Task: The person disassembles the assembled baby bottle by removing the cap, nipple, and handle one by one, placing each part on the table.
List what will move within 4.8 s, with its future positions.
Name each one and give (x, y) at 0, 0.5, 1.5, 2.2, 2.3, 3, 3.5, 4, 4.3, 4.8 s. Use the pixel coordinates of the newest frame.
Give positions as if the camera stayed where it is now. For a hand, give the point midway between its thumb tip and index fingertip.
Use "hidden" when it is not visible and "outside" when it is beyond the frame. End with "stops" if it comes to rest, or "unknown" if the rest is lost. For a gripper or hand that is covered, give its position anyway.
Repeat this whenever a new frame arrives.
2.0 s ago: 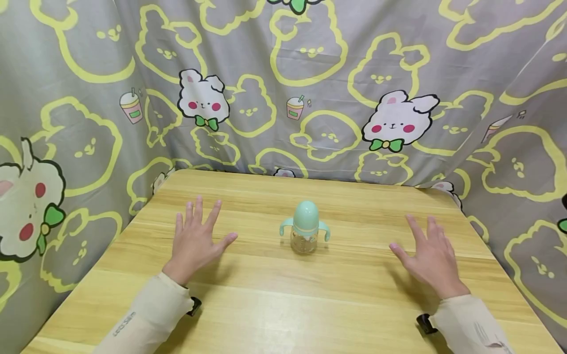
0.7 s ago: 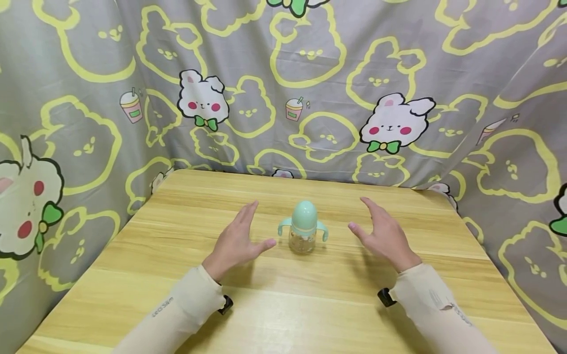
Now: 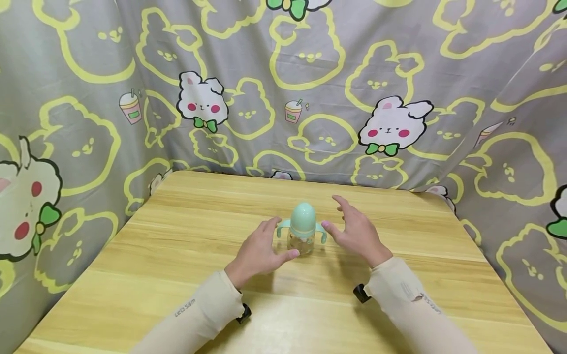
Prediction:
clear baby bottle with mint handles: (301, 241) (301, 241) (298, 244) (298, 245) (298, 245) (295, 234) stops
left hand: (289, 236) (295, 244) (300, 243) (300, 243) (299, 244) (297, 232) stops
right hand: (328, 210) (314, 209) (297, 209) (300, 213) (300, 214) (308, 212) stops

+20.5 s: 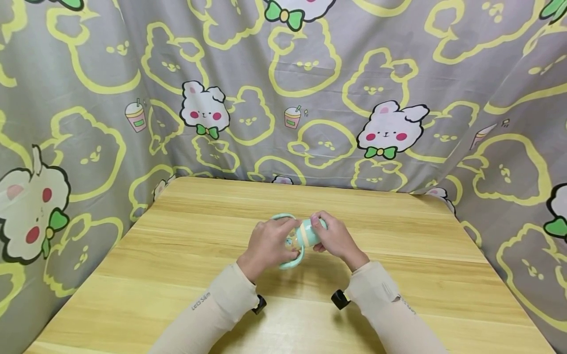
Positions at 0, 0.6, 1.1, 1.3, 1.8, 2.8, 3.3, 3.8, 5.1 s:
mint green dome bottle cap: (315, 230) (315, 231) (314, 231) (314, 230) (314, 232) (316, 232) (315, 232) hidden (339, 218)

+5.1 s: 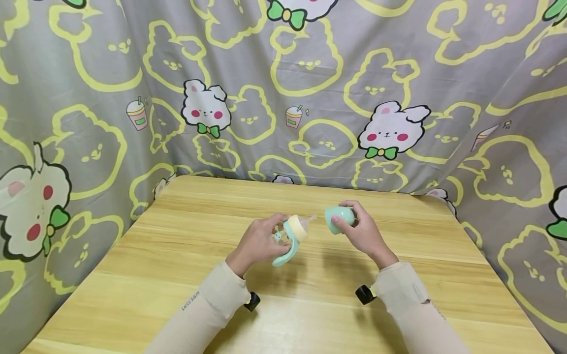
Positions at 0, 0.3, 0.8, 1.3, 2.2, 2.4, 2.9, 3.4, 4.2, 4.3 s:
mint green dome bottle cap: (339, 218) (342, 219) (352, 220) (361, 224) (381, 232) (384, 233) (392, 240) (399, 245) (407, 251) (408, 251)
right hand: (337, 212) (341, 213) (352, 216) (361, 220) (382, 227) (386, 229) (394, 235) (401, 241) (409, 247) (409, 248)

